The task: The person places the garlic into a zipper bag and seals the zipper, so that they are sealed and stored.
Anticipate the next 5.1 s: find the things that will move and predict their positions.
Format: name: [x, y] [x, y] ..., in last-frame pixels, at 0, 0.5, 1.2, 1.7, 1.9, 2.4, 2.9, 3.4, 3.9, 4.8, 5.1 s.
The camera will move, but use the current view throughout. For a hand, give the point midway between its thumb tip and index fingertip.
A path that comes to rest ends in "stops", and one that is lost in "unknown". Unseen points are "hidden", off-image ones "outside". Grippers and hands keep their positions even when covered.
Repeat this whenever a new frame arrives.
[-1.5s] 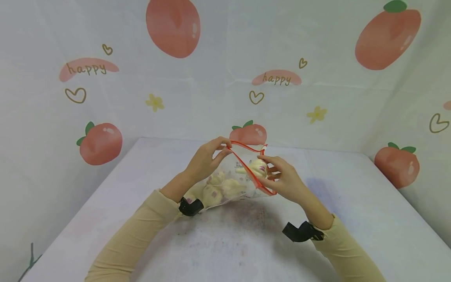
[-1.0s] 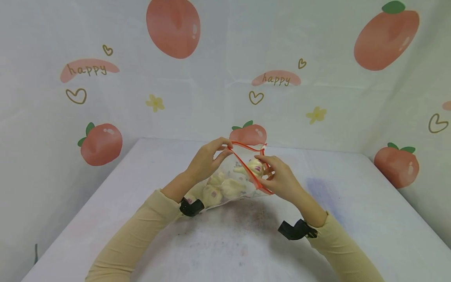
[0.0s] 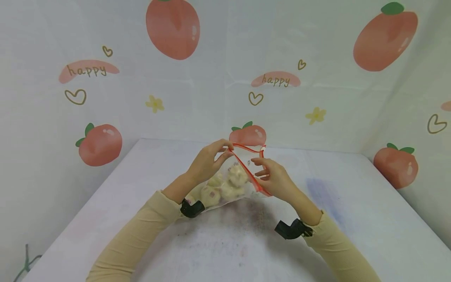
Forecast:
clear zipper bag with red seal: [233, 179] [232, 179] [234, 184] [232, 191] [231, 190] [231, 191] [230, 191] [234, 186] stops
white garlic bulb with purple marks: [237, 175] [236, 174] [239, 178] [242, 178] [244, 183] [244, 183] [244, 184] [250, 179] [249, 178] stops
left hand: [231, 153] [231, 154] [239, 161] [249, 176] [256, 192] [261, 220] [254, 222] [244, 220] [239, 218] [231, 225] [231, 224]
right hand: [250, 171] [265, 157] [264, 157] [268, 159] [269, 160] [270, 162] [274, 161] [281, 163] [283, 166] [281, 170] [281, 171]

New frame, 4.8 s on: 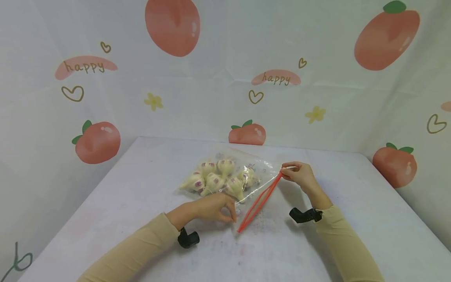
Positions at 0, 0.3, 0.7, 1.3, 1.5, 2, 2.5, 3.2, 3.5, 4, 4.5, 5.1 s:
clear zipper bag with red seal: [233, 184] [232, 185] [233, 185] [235, 185] [235, 188] [239, 188] [238, 193] stops
left hand: [231, 224] [230, 223] [231, 223] [244, 199] [253, 182] [267, 160] [276, 159] [277, 163] [276, 163] stops

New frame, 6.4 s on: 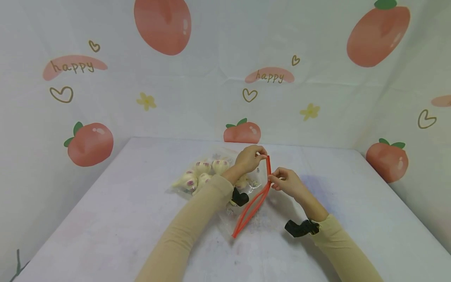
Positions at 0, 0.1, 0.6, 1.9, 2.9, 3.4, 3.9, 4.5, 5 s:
clear zipper bag with red seal: [233, 190] [233, 190] [233, 190] [231, 188] [229, 188] [228, 187] [226, 187] stops
white garlic bulb with purple marks: [242, 182] [242, 182] [242, 182] [241, 178] [239, 176] [239, 175] [238, 173] [236, 172] [235, 171]
left hand: [266, 158] [266, 157] [264, 156] [260, 153] [256, 149] [253, 148] [250, 146] [247, 144] [245, 142]
right hand: [269, 180] [268, 180] [268, 183] [264, 195] [260, 200] [260, 202] [260, 204] [260, 207] [260, 210]

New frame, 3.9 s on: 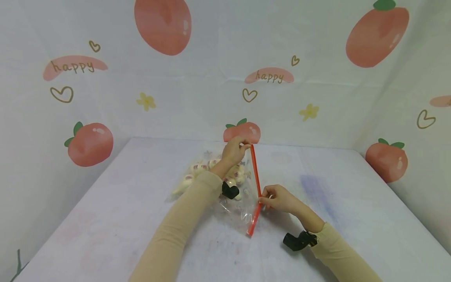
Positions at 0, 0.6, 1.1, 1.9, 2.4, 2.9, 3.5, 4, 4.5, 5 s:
left hand: [249, 146] [247, 144] [245, 142] [246, 139] [247, 137] [246, 136] [234, 142] [184, 156] [178, 172] [182, 180]
right hand: [259, 204] [259, 207] [260, 210] [260, 217] [256, 224] [253, 230] [257, 217] [260, 201] [260, 192] [260, 187]

